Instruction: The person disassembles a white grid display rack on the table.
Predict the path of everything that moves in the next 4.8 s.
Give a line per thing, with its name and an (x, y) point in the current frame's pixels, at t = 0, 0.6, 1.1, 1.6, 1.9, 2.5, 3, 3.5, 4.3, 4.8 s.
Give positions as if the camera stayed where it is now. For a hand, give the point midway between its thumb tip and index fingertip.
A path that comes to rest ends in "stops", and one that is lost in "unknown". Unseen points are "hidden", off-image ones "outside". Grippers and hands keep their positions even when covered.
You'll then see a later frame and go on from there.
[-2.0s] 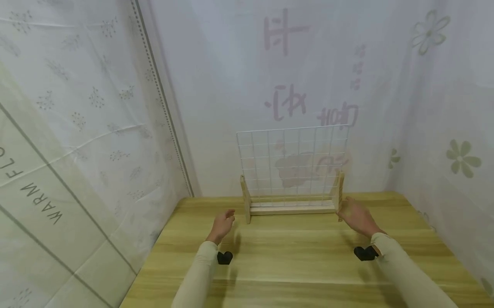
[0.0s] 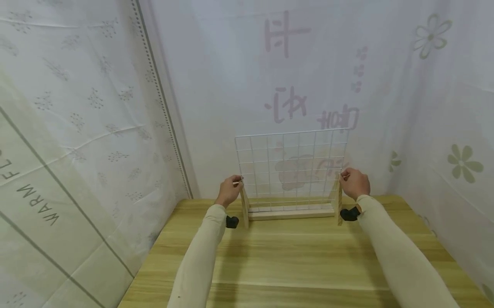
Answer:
white wire grid panel: (292, 172) (287, 176) (283, 180) (279, 182) (278, 185) stops
wooden rack stand: (292, 212) (289, 216) (286, 220) (283, 222) (283, 226) stops
left hand: (237, 181) (234, 189) (231, 199) (227, 205) (228, 211) (227, 217) stops
right hand: (337, 178) (333, 178) (328, 178) (323, 177) (320, 176) (316, 175) (303, 175) (289, 174) (285, 172) (285, 172)

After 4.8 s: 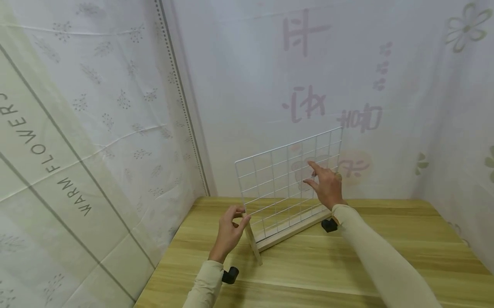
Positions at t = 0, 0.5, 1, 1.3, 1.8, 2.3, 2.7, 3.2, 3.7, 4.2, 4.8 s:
white wire grid panel: (293, 186) (293, 180) (291, 168) (288, 164) (290, 146) (313, 137) (329, 156) (339, 170) (359, 198) (355, 207) (367, 222)
right hand: (301, 172) (301, 167) (301, 157) (299, 151) (302, 133) (327, 124) (344, 141) (357, 155) (363, 170) (366, 176) (377, 193)

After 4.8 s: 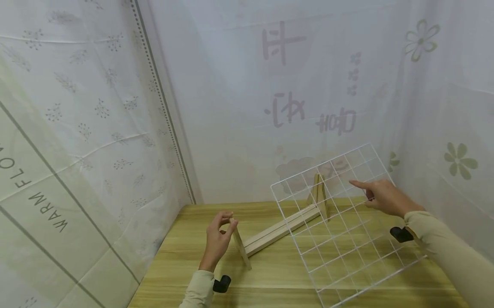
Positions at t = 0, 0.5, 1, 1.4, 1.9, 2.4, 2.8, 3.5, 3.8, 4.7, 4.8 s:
white wire grid panel: (347, 220) (354, 225) (358, 230) (359, 233) (361, 236) (363, 242) (365, 249) (366, 249) (365, 250) (362, 255) (362, 256)
left hand: (231, 220) (231, 220) (231, 220) (231, 221) (230, 222) (229, 225) (228, 229) (228, 234) (229, 237) (240, 252) (241, 253)
right hand: (355, 191) (364, 201) (367, 206) (368, 210) (368, 214) (369, 220) (372, 226) (376, 231) (375, 232) (373, 237) (374, 237)

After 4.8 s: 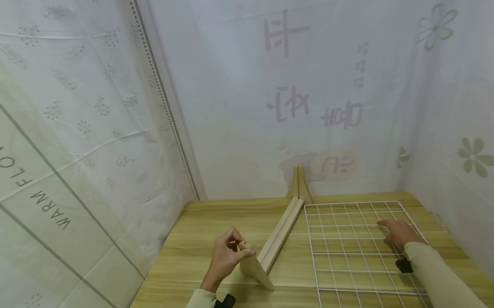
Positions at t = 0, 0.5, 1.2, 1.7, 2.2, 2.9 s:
white wire grid panel: (367, 253) (367, 254) (364, 252) (363, 252) (356, 248) (365, 247)
wooden rack stand: (283, 231) (288, 233) (291, 232) (295, 233) (290, 233) (290, 231)
left hand: (244, 251) (263, 254) (274, 259) (287, 266) (287, 269) (291, 265)
right hand: (379, 235) (379, 236) (376, 236) (375, 236) (368, 230) (379, 232)

